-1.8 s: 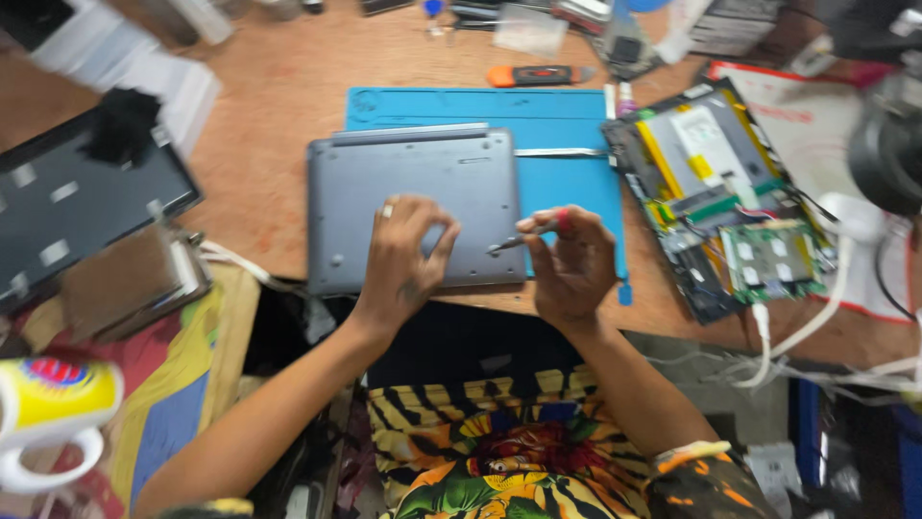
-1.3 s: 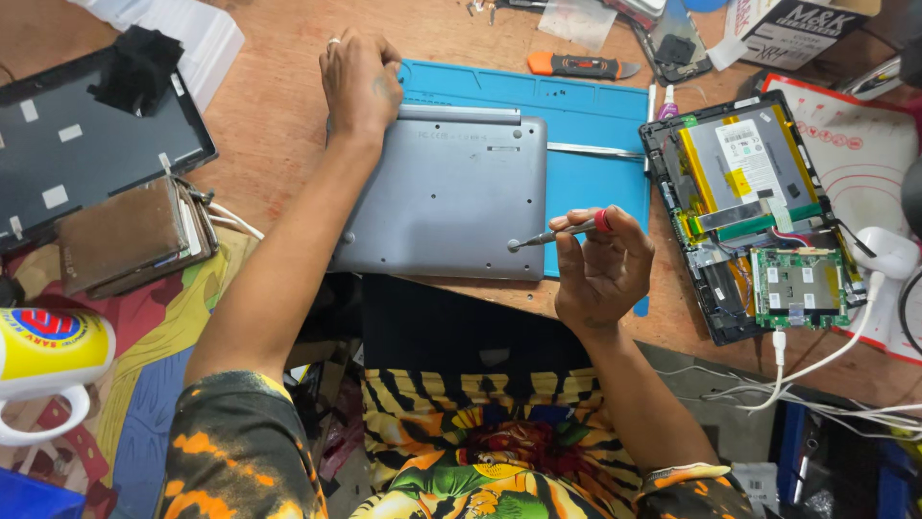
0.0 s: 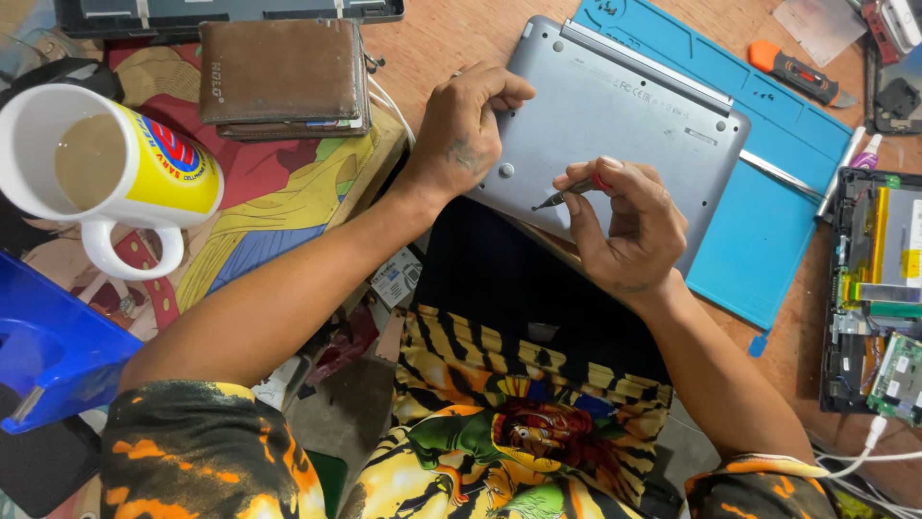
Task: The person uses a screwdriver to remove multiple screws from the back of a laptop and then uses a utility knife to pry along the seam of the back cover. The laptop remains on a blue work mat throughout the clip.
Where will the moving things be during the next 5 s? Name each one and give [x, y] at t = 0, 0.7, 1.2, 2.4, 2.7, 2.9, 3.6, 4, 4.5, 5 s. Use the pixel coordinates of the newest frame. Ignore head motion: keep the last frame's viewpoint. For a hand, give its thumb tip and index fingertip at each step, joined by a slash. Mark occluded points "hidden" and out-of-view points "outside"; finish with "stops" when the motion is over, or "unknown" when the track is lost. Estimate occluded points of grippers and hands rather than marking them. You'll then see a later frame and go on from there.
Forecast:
red-capped precision screwdriver: [573, 189] [567, 198] [577, 197] [580, 198] [580, 197] [583, 190] [590, 188] [593, 185] [585, 191] [586, 186]
left hand: [490, 98]/[526, 91] [490, 89]/[528, 91] [489, 82]/[519, 70] [493, 82]/[526, 67] [498, 90]/[533, 68] [510, 113]/[550, 89] [526, 113]/[557, 106] [527, 117]/[562, 108] [526, 127]/[564, 111] [536, 134]/[573, 127]
right hand: [571, 198]/[601, 164] [565, 202]/[585, 174] [564, 208]/[600, 179] [560, 203]/[595, 185] [554, 210]/[601, 181] [570, 200]/[609, 171] [576, 198]/[614, 168] [580, 197]/[624, 162] [572, 203]/[615, 171] [580, 193]/[624, 159]

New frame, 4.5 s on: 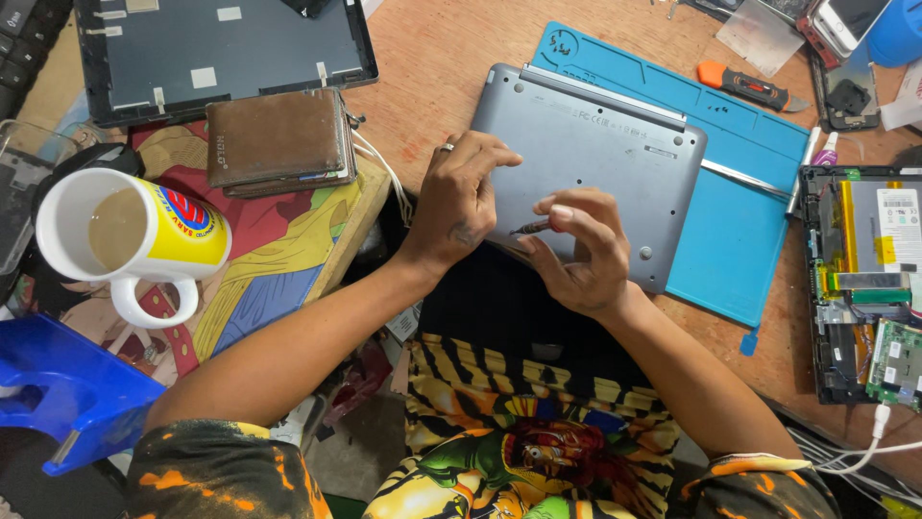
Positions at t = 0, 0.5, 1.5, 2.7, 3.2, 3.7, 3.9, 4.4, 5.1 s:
red-capped precision screwdriver: [537, 226] [537, 222] [590, 194] [555, 211] [548, 214] [548, 214] [544, 216] [532, 224] [542, 219]
left hand: [484, 175]/[514, 159] [492, 181]/[523, 172] [515, 242]/[511, 235] [505, 239]/[507, 221] [503, 240]/[504, 222] [503, 238]/[506, 221] [504, 238]/[507, 221] [507, 240]/[510, 228] [518, 241]/[510, 228]
right hand: [530, 237]/[557, 208] [536, 227]/[562, 197] [580, 203]/[639, 169] [545, 219]/[583, 185] [543, 220]/[573, 187] [542, 222]/[574, 190] [541, 224]/[569, 190] [538, 226]/[556, 198] [535, 234]/[557, 195]

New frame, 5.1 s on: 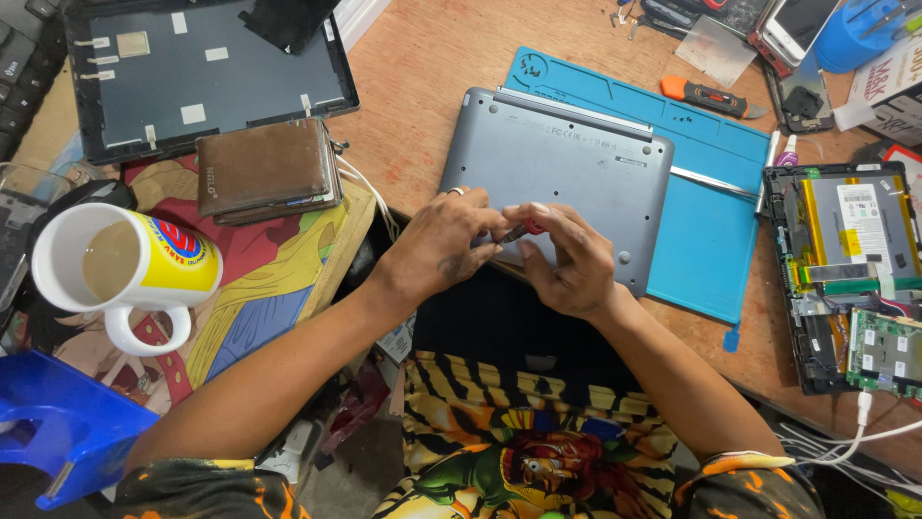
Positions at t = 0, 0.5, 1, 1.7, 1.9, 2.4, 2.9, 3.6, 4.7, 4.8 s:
red-capped precision screwdriver: [520, 231] [523, 227] [540, 215] [619, 197] [681, 200] [688, 207] [658, 200] [467, 211] stops
left hand: [501, 253]/[492, 240] [503, 254]/[492, 240] [506, 254]/[490, 242] [509, 233]/[498, 229] [510, 186]/[501, 184] [532, 49]/[550, 45] [502, 93]/[517, 82] [468, 179]/[465, 162] stops
right hand: [515, 246]/[533, 207] [511, 243]/[536, 201] [534, 226]/[563, 182] [612, 205]/[676, 164] [672, 209]/[753, 173] [675, 216]/[754, 186] [645, 205]/[712, 170] [464, 223]/[470, 182] [451, 212]/[473, 170] [452, 211]/[471, 173]

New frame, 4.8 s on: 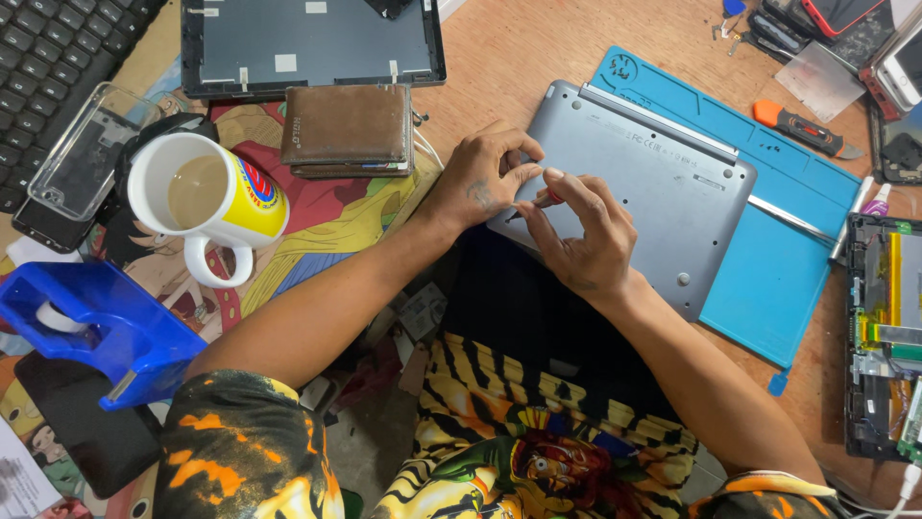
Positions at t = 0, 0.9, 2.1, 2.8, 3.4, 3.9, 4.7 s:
right hand: [521, 206]/[552, 169] [519, 218]/[527, 180] [532, 219]/[543, 180] [523, 225]/[535, 184] [523, 224]/[548, 170] [524, 216]/[539, 175] [525, 219]/[539, 176]

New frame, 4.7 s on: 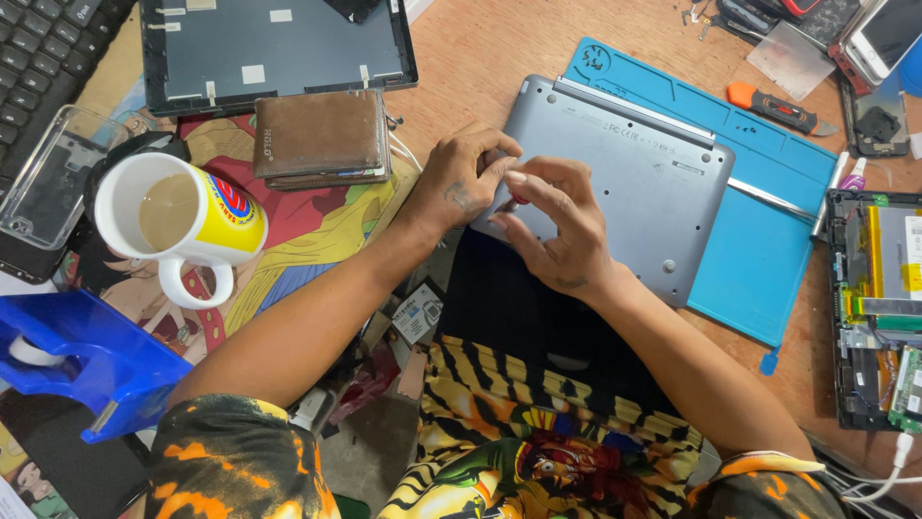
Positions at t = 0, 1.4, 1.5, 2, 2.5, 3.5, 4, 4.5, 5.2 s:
red-capped precision screwdriver: [509, 205] [616, 135] [618, 142] [870, 134] [851, 155] [635, 26] stops
orange and black utility knife: [779, 111] [779, 111] [779, 111] [779, 111] [779, 111] [779, 111] [814, 109] [892, 272] [811, 319]
left hand: [510, 162]/[515, 154] [543, 196]/[540, 168] [553, 190]/[548, 177] [594, 68]/[592, 72] [594, 38]/[606, 35] [559, 136]/[553, 97] [557, 136]/[556, 101] [558, 134]/[557, 101] [551, 138]/[553, 104]
right hand: [505, 216]/[514, 172] [607, 140]/[670, 89] [611, 143]/[670, 93] [837, 146]/outside [818, 161]/outside [705, 45]/[696, 36] [798, 134]/[805, 107] [794, 256]/[835, 246] [742, 311]/[766, 291]

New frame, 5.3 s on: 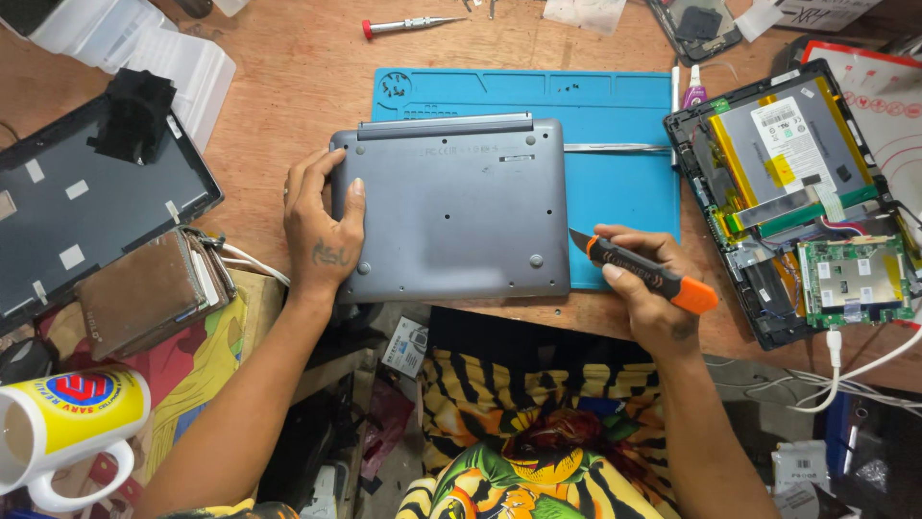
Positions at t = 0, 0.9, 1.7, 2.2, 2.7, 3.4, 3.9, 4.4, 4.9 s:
orange and black utility knife: [644, 271] [623, 275] [634, 267] [612, 273] [592, 287] [615, 274] [581, 227] [591, 246] [591, 244]
right hand: [611, 265]/[619, 240] [594, 266]/[598, 242] [605, 259]/[606, 237] [619, 255]/[581, 246] [587, 253]/[582, 219] [619, 256]/[596, 234] [586, 223]/[585, 200] [589, 245]/[585, 214] [592, 243]/[587, 219]

